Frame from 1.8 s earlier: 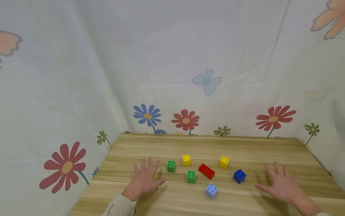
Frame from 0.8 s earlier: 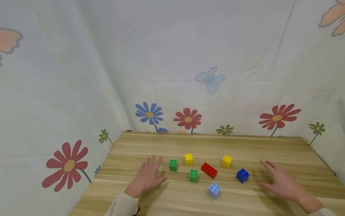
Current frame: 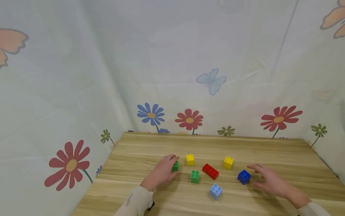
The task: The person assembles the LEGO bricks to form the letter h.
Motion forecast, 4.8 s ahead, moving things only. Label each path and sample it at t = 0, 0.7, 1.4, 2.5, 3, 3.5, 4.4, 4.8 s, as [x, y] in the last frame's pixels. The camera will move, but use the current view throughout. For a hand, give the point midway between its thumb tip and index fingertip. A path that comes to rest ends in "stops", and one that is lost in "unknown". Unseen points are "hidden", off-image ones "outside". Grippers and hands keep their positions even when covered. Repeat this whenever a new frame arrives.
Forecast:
dark blue square brick: [244, 177] [244, 177] [244, 177] [239, 173] [229, 169] [214, 166] [189, 164] [183, 164]
left hand: [175, 163] [173, 162] [173, 166] stops
right hand: [243, 174] [238, 175] [237, 174] [233, 171] [224, 167] [209, 164] [185, 162] [178, 163]

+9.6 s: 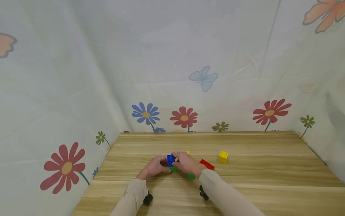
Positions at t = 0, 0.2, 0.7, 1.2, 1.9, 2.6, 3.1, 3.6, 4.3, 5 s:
left hand: [169, 165] [169, 165] [169, 165] [168, 164] [169, 152] [187, 159] [191, 166] [189, 166] [189, 169] [189, 171]
right hand: [168, 159] [168, 159] [167, 160] [172, 153] [191, 150] [210, 157] [212, 173] [208, 179] [206, 182] [205, 183]

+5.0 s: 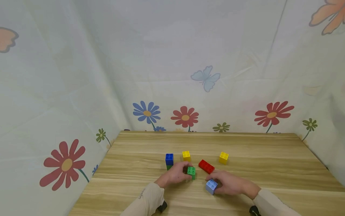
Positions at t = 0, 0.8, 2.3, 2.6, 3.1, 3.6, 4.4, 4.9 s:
light blue square brick: [212, 187] [213, 185] [203, 172] [199, 169] [195, 168] stops
right hand: [205, 184] [206, 183] [196, 169] [194, 165] [190, 166] stops

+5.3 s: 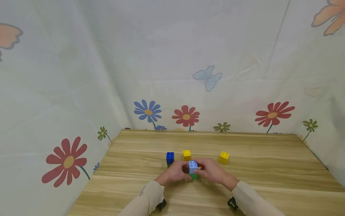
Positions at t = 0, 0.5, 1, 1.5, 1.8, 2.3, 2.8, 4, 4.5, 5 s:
left hand: [189, 172] [189, 172] [188, 172] [188, 171] [188, 171] [188, 171] [188, 171] [172, 172] [162, 167] [164, 158]
right hand: [189, 164] [189, 164] [189, 164] [188, 164] [189, 164] [189, 164] [189, 163] [205, 166] [204, 164] [201, 164]

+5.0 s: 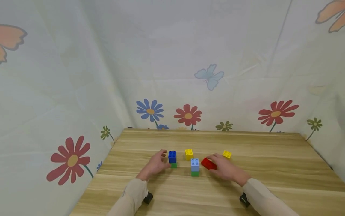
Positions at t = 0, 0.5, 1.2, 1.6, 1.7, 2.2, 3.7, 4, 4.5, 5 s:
dark blue square brick: [172, 157] [172, 157] [174, 159] [175, 162] [176, 163] [178, 169] [197, 182] stops
green square brick: [174, 165] [175, 165] [176, 167] [177, 172] [177, 173] [180, 180] [198, 193] stops
red rectangular brick: [209, 164] [208, 164] [209, 164] [212, 165] [212, 165] [215, 169] [214, 176] [211, 178] [208, 180] [208, 180]
left hand: [166, 157] [171, 158] [173, 161] [174, 164] [174, 166] [177, 171] [194, 185] stops
right hand: [203, 163] [202, 163] [204, 162] [206, 163] [206, 164] [209, 167] [207, 174] [204, 176] [201, 178] [199, 179]

